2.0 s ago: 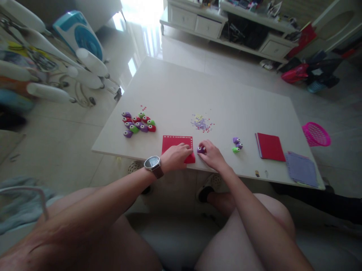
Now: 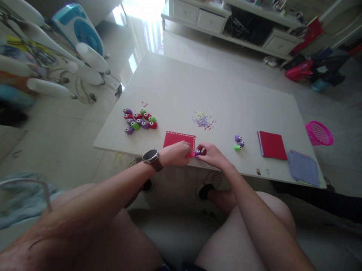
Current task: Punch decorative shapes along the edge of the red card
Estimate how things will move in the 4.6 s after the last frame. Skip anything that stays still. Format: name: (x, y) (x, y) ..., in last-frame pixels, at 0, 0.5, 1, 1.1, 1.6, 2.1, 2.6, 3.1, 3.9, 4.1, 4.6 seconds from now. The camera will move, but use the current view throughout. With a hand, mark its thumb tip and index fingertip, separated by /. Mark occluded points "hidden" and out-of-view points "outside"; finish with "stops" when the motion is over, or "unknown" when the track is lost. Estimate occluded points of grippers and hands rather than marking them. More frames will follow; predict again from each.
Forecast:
left hand: (185, 158)/(185, 161) (185, 158)/(185, 161) (185, 158)/(185, 161) (185, 158)/(185, 161) (186, 158)/(185, 161) (186, 158)/(185, 161) (185, 157)/(186, 160) (185, 156)/(185, 154) (186, 156)/(185, 153) (187, 157)/(185, 153) (197, 150)/(185, 152)
right hand: (198, 157)/(197, 154) (198, 157)/(197, 154) (198, 157)/(197, 154) (197, 157)/(197, 154) (197, 157)/(196, 155) (195, 158)/(197, 155) (197, 158)/(196, 155) (198, 157)/(197, 155) (195, 156)/(195, 152) (193, 153)/(195, 150) (192, 151)/(197, 148)

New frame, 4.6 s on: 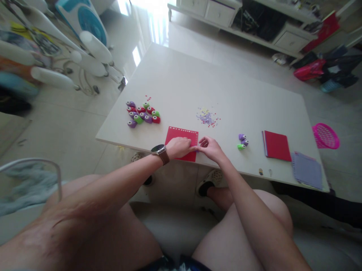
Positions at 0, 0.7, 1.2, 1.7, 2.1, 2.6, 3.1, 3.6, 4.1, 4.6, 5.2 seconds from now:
purple craft punch: (196, 148) (199, 148) (206, 144) (208, 147) (210, 150) (217, 147) (236, 142) (240, 144) stops
red craft punch: (156, 119) (156, 119) (156, 119) (156, 119) (156, 119) (156, 119) (156, 119) (156, 119) (158, 119) (174, 127) (198, 143)
left hand: (200, 147)/(187, 149) (190, 149)/(186, 149) (188, 154)/(187, 148) (187, 154)/(187, 148) (187, 154)/(187, 148) (187, 153)/(187, 149) (188, 154)/(187, 149) (173, 128)/(175, 129) (161, 125)/(164, 126) (173, 128)/(177, 125) (196, 145)/(204, 141)
right hand: (194, 148)/(199, 145) (199, 146)/(202, 146) (207, 146)/(204, 144) (208, 151)/(206, 146) (210, 144)/(211, 132) (216, 150)/(211, 148) (228, 144)/(231, 142) (214, 143)/(214, 139) (212, 144)/(211, 141) (207, 144)/(205, 143) (196, 146)/(199, 140)

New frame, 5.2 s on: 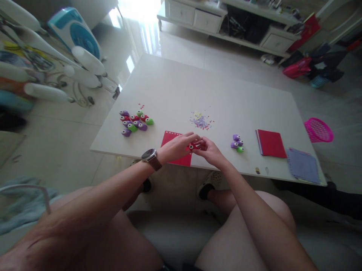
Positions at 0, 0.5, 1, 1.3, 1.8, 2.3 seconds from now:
red card with punched edge: (176, 148) (177, 148) (176, 143) stops
red craft punch: (192, 147) (200, 145) (200, 147) (198, 149) stops
left hand: (191, 149)/(198, 144) (182, 163)/(191, 152) (182, 155)/(185, 157) stops
right hand: (191, 150)/(194, 144) (197, 146)/(198, 143) (199, 149)/(197, 147) (198, 152)/(195, 149) stops

